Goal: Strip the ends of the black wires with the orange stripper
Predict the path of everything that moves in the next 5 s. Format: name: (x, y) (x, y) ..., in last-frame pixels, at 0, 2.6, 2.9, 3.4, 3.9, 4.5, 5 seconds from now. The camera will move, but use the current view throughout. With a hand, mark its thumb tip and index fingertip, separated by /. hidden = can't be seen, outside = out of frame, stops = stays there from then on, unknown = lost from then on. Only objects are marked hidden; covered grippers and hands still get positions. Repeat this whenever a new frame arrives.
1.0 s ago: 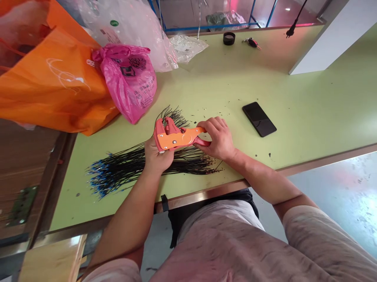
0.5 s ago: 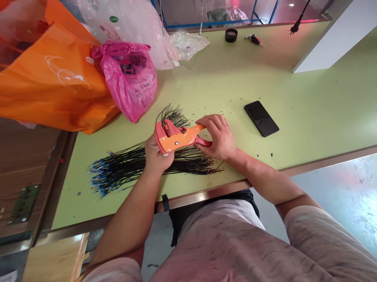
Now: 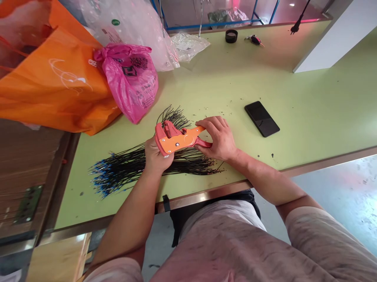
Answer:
orange wire stripper: (180, 139) (179, 142) (179, 141) (179, 141) (179, 141) (213, 102) (217, 96)
left hand: (180, 135)/(172, 137) (169, 130)/(171, 134) (171, 131)/(171, 134) unknown
right hand: (192, 142)/(194, 125) (191, 143)/(192, 124) (191, 143)/(193, 125) (190, 143)/(192, 128) (188, 142)/(197, 135) (205, 118)/(207, 117) (208, 115)/(208, 112)

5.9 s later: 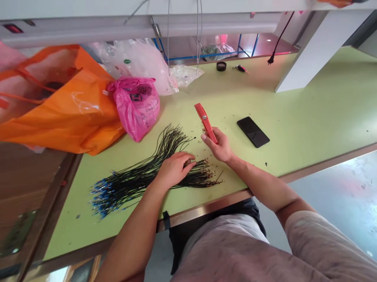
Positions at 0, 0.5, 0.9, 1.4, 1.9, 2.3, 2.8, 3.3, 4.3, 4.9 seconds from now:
orange wire stripper: (206, 124) (206, 126) (203, 127) (199, 133) (198, 137) (188, 160) (189, 171) (201, 130) (192, 143) (198, 134)
thin black wire: hidden (181, 162) (180, 157) (180, 157) (173, 152) (164, 153) (164, 153) (167, 152) hidden hidden
left hand: (195, 162)/(195, 162) (192, 158)/(190, 161) (190, 152)/(190, 152) (193, 152)/(192, 155) (187, 144)/(185, 150) (173, 138)/(170, 145) (175, 139)/(172, 143) (179, 142)/(178, 147) (195, 150)/(192, 151) (193, 150)/(191, 161)
right hand: (199, 136)/(204, 135) (199, 137)/(204, 134) (199, 144)/(200, 138) (192, 154)/(195, 145) (190, 156)/(194, 148) (193, 172)/(189, 165) (199, 170)/(187, 160) (195, 148)/(198, 143) (194, 157)/(189, 146) (195, 155)/(192, 144)

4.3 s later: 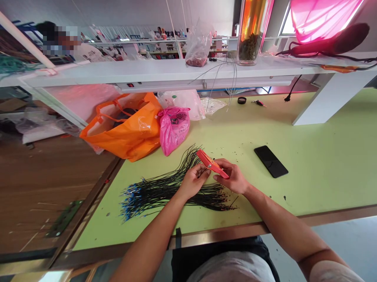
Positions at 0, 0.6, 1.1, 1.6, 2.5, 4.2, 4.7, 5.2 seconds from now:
orange wire stripper: (212, 164) (219, 157) (219, 156) (219, 154) (205, 169) (203, 172) (213, 160) (206, 167)
thin black wire: (199, 175) (200, 176) (201, 175) (197, 172) (188, 173) (186, 178) (191, 175) (189, 176)
left hand: (214, 171)/(210, 172) (212, 170)/(208, 181) (212, 172)/(211, 172) (206, 168)/(208, 169) (206, 170)/(203, 170) (197, 168)/(197, 172) (202, 169)/(202, 168) (205, 171)/(202, 168)
right hand: (213, 177)/(209, 167) (214, 176)/(212, 165) (214, 176)/(212, 166) (214, 167)/(217, 164) (213, 174)/(212, 161) (213, 175)/(214, 166) (212, 170)/(217, 167) (212, 174)/(214, 163)

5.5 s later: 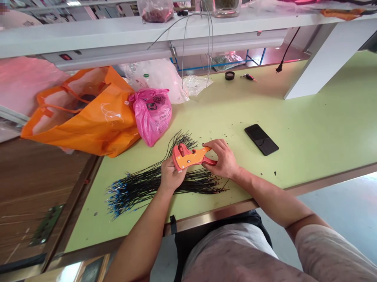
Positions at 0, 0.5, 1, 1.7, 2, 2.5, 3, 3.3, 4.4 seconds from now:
orange wire stripper: (192, 157) (191, 159) (191, 156) (191, 157) (191, 157) (192, 155) (190, 159) (190, 159) (200, 143)
right hand: (203, 161)/(202, 148) (204, 161)/(202, 147) (202, 159)/(202, 146) (202, 158)/(203, 146) (202, 158)/(203, 147) (201, 155)/(206, 149) (201, 160)/(201, 147) (202, 159)/(203, 147) (204, 154)/(198, 157)

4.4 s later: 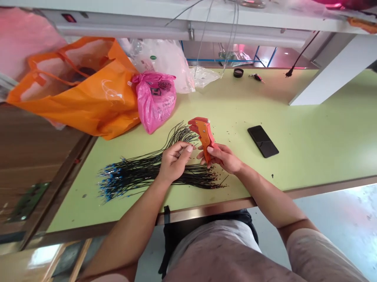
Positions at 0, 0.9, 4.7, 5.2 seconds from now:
orange wire stripper: (204, 137) (193, 148) (190, 154) (190, 151)
thin black wire: (180, 153) (175, 157) hidden (172, 162)
right hand: (208, 148)/(199, 151) (201, 157)/(204, 141) (198, 159)/(202, 142) (199, 156)/(204, 151)

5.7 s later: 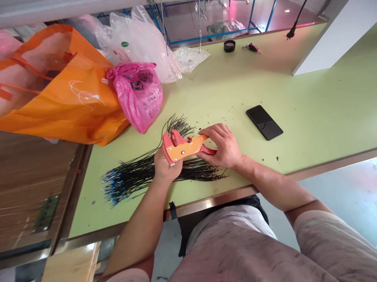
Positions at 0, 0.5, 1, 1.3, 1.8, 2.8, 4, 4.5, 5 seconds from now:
orange wire stripper: (186, 147) (185, 148) (184, 151) (186, 148) (185, 149) (211, 121) (195, 117) (192, 123) (195, 121)
thin black wire: (169, 158) (168, 158) (167, 160) (169, 159) (169, 159) (179, 149) (176, 145) (177, 143) (178, 146)
left hand: (181, 147)/(181, 145) (172, 143)/(175, 143) (172, 144)/(176, 143) (183, 149)/(182, 144) (182, 150)/(183, 143) (188, 145)/(190, 142) (185, 140)/(184, 141) (185, 139)/(184, 136) (191, 141)/(189, 141)
right hand: (194, 152)/(197, 135) (193, 154)/(196, 137) (193, 155)/(195, 137) (194, 154)/(197, 136) (194, 155)/(197, 137) (205, 133)/(211, 125) (183, 141)/(190, 134) (187, 145)/(190, 138) (187, 140)/(193, 135)

